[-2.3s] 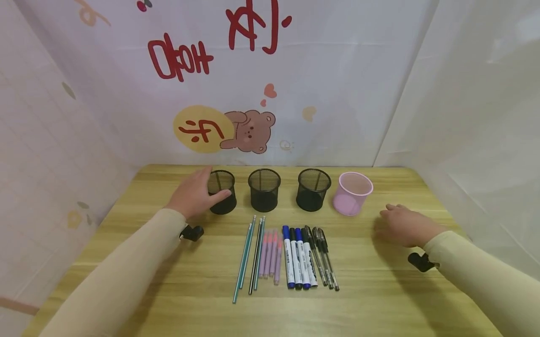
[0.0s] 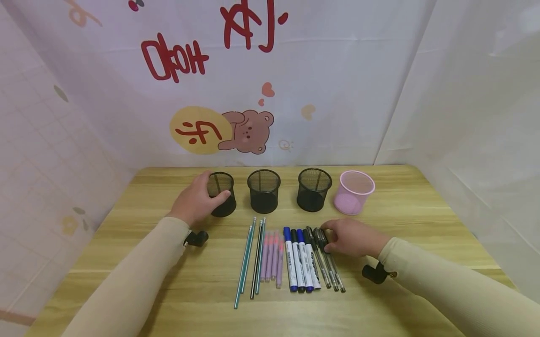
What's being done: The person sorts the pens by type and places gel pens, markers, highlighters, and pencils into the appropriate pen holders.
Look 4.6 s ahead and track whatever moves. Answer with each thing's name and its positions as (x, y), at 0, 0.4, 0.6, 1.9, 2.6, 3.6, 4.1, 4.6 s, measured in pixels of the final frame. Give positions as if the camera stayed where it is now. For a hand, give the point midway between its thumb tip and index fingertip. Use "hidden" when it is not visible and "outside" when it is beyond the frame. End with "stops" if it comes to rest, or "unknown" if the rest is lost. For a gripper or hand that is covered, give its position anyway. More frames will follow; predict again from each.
black-capped clear gel pen: (332, 260) (333, 260) (334, 259) (342, 249) (339, 233) (311, 205) (286, 189) (262, 170)
right hand: (324, 242) (325, 242) (326, 242) (327, 238) (325, 219) (311, 189) (295, 172) (276, 158)

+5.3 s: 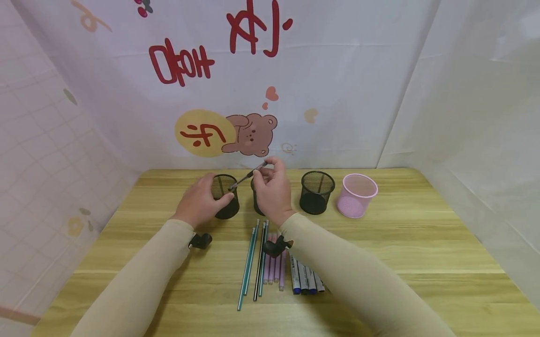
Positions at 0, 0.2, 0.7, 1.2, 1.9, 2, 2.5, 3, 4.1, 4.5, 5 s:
black-capped clear gel pen: (247, 177) (245, 179) (238, 183) (228, 192) stops
right hand: (259, 165) (256, 166) (248, 171) (245, 174) (282, 185) (290, 193) (315, 222) (320, 240) stops

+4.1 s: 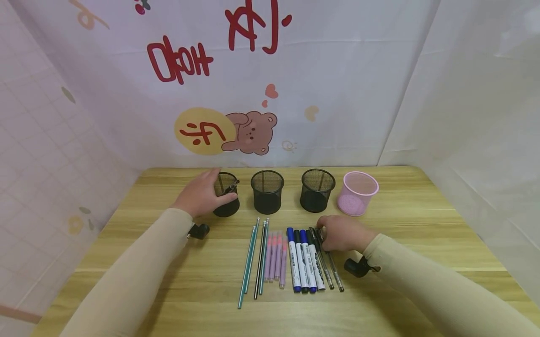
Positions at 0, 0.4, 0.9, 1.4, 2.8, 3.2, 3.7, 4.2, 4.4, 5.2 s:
black-capped clear gel pen: (330, 259) (333, 258) (336, 258) (338, 253) (308, 212) (296, 198) (284, 181) (268, 174) (264, 174) (252, 174)
right hand: (324, 240) (324, 240) (324, 239) (325, 237) (313, 195) (307, 180) (299, 168) (282, 161) (278, 161) (265, 162)

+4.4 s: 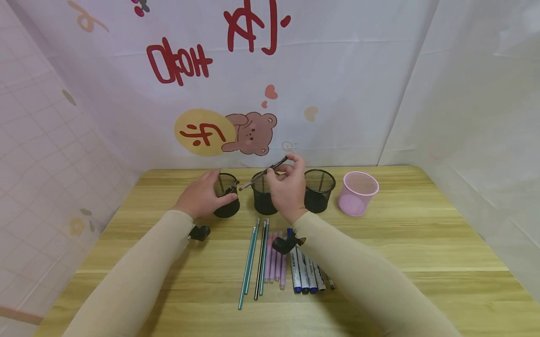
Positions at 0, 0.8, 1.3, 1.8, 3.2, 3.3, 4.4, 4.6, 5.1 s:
black-capped clear gel pen: (263, 174) (252, 175) (244, 179) (239, 182) (230, 188) stops
black-capped clear gel pen: (330, 281) (330, 281) (330, 281) (330, 281) (330, 281) (330, 281) (330, 281) (330, 281) (322, 258)
right hand: (278, 162) (265, 163) (256, 165) (250, 170) (247, 177) (250, 175) (302, 208) (308, 220) (314, 239)

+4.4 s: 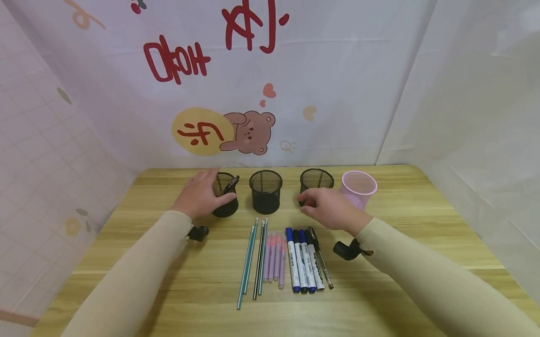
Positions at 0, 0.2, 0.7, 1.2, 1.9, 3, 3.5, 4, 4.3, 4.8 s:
black-capped clear gel pen: (321, 258) (321, 258) (321, 258) (326, 257) (331, 254) (331, 244) (331, 239) (322, 232) (312, 222) (302, 208)
right hand: (300, 207) (307, 219) (312, 238) (315, 240) (318, 236) (318, 231) (315, 221) (314, 209) (311, 200) (308, 190)

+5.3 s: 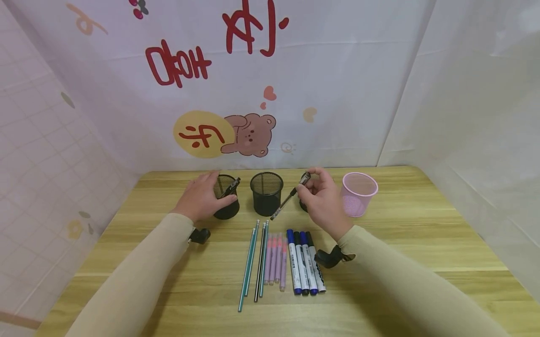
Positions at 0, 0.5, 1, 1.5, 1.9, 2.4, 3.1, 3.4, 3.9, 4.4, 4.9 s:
black-capped clear gel pen: (289, 197) (270, 181) (258, 175) (251, 178) (245, 180) (237, 186) (234, 189) (230, 191) stops
right hand: (302, 180) (286, 166) (273, 163) (265, 165) (258, 170) (252, 174) (247, 178) (248, 179) (255, 176) (265, 171) (274, 174)

